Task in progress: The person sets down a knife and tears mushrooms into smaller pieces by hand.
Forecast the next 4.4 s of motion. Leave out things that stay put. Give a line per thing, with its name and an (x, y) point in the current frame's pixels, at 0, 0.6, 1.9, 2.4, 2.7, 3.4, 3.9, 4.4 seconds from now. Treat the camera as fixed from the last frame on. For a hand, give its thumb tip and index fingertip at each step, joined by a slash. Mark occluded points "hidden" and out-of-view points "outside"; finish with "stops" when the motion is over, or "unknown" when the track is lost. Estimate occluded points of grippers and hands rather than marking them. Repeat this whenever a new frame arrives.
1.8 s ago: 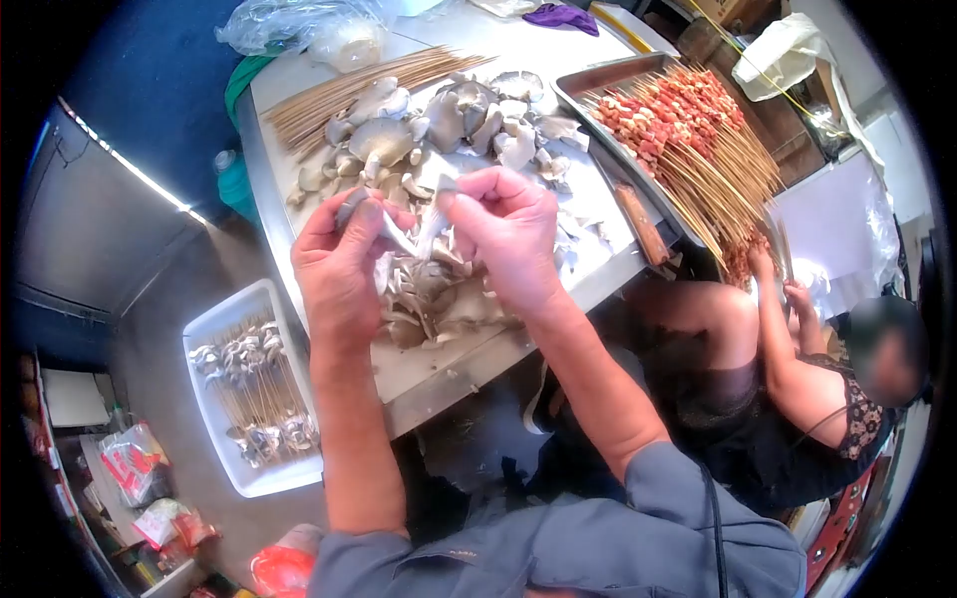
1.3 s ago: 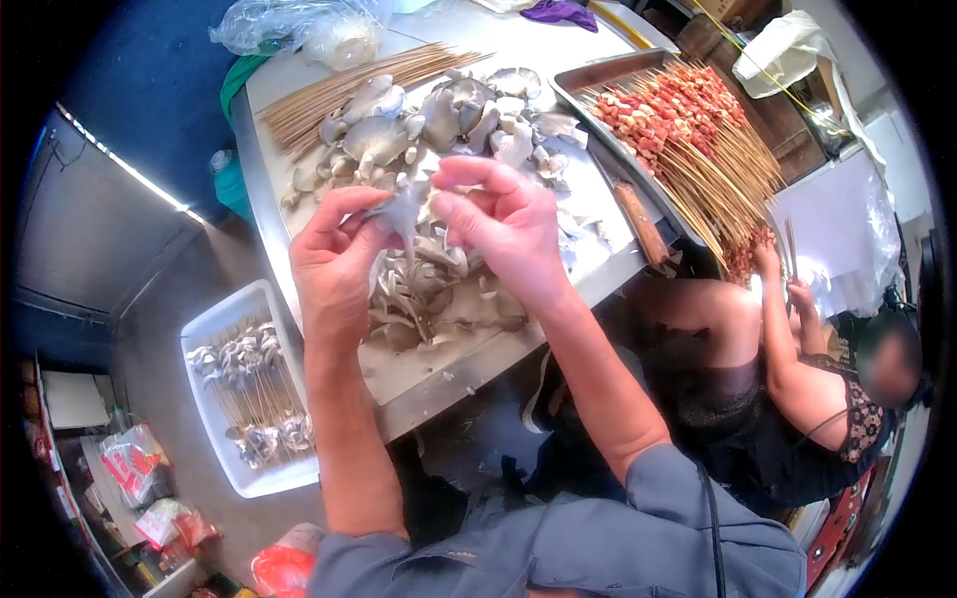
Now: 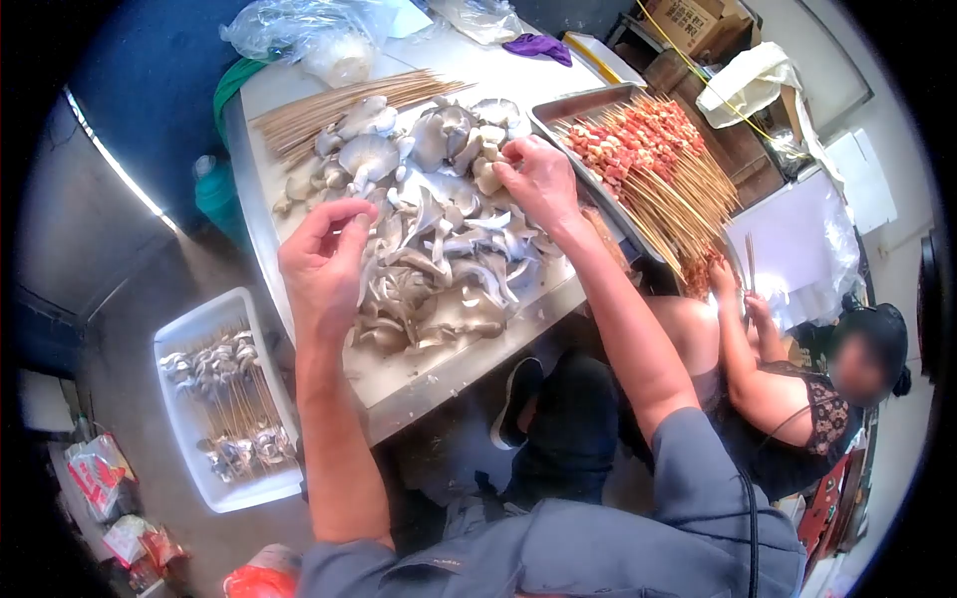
pale oyster mushroom: (490, 170) (413, 199) (389, 234) (405, 254) (425, 253) (392, 258) (408, 273) (426, 259)
left hand: (362, 216)/(368, 206) (412, 224)/(399, 192) (374, 220)/(377, 208) (392, 231)/(397, 203) (410, 237)/(414, 236) (380, 221)/(390, 228) (401, 229)/(402, 227) (411, 245)/(415, 238)
right hand: (498, 167)/(508, 155) (442, 189)/(448, 184) (470, 203)/(474, 193) (419, 240)/(416, 229) (437, 231)/(436, 226) (456, 216)/(455, 211) (413, 255)/(411, 237) (436, 244)/(440, 235)

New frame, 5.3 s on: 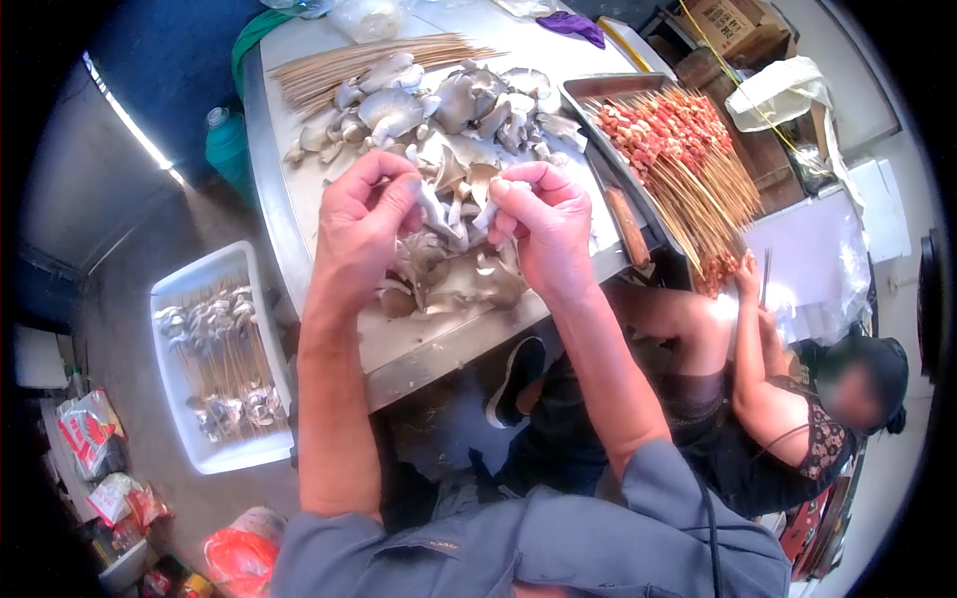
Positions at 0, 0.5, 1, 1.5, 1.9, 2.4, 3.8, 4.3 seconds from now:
small oyster mushroom: (548, 158) (548, 158) (557, 163) (567, 176) (563, 176) (562, 164) (438, 200) hidden
left hand: (419, 181)/(422, 184) (420, 172)/(423, 152) (406, 168)/(410, 160) (405, 170)/(411, 164) (405, 172)/(412, 165) (406, 171)/(411, 163) (415, 187)/(414, 183) (396, 186)/(408, 165)
right hand: (493, 186)/(495, 184) (574, 146)/(578, 137) (556, 160)/(562, 145) (585, 148)/(583, 140) (573, 142)/(571, 147) (560, 150)/(564, 150) (454, 167)/(453, 165) (538, 146)/(543, 127)

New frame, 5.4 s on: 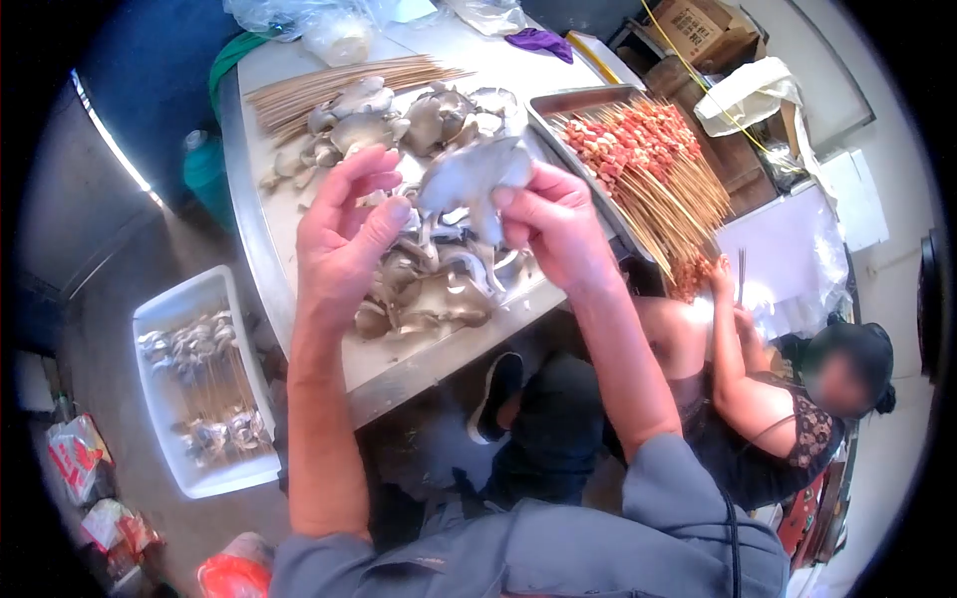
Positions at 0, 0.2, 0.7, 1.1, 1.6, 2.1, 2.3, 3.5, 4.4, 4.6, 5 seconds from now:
large fan-shaped oyster mushroom: (473, 179) (417, 218) (398, 221) (401, 219) (387, 213) (418, 236) (418, 241) (432, 227) (392, 215) (377, 216) (416, 216)
left hand: (401, 202)/(389, 158) (399, 217)/(394, 185) (394, 208)/(390, 190) (372, 188)/(370, 177) (376, 192)/(377, 172) (418, 219)/(423, 205) (411, 214)/(413, 204) (421, 218)/(419, 198) (368, 188)/(372, 184) (363, 185)/(365, 179) (417, 213)/(410, 177)
right hand: (498, 194)/(495, 189) (429, 233)/(425, 225) (409, 218)/(408, 218) (436, 200)/(440, 205) (502, 165)/(505, 151) (433, 226)/(431, 214) (440, 219)/(440, 218) (444, 215)/(440, 212) (472, 194)/(470, 191) (497, 174)/(500, 158) (452, 204)/(454, 179)

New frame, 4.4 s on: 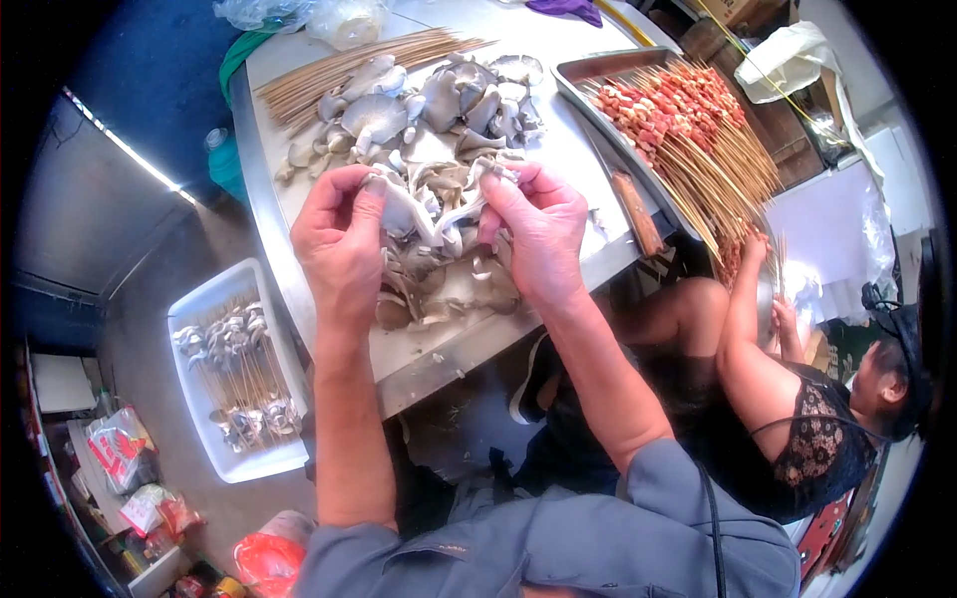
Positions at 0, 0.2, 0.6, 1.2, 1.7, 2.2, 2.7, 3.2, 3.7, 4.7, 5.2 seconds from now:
large fan-shaped oyster mushroom: (404, 206) (387, 208) (429, 205) (443, 228) (392, 203) hidden hidden hidden hidden hidden hidden
round gray oyster mushroom: (374, 120) (374, 120) (374, 120) (374, 120) (374, 120) (374, 120) (374, 120) (367, 120) (288, 168) (276, 203) (327, 213)
left hand: (373, 181)/(377, 176) (368, 178)/(369, 171) (428, 204)/(417, 165) (434, 224)/(435, 211) (382, 192)/(378, 181) (306, 186)/(306, 164) (257, 199)/(255, 185) (251, 199)/(249, 186) (280, 180)/(251, 153) (253, 187)/(261, 178) (313, 204)/(316, 187)
right hand: (488, 179)/(487, 175) (517, 154)/(520, 135) (466, 191)/(468, 162) (451, 222)/(443, 214) (487, 186)/(492, 189) (518, 166)/(539, 131) (417, 111)/(423, 112) (395, 118)/(406, 114) (324, 140)/(326, 130) (341, 138)/(348, 138) (352, 200)/(362, 174)

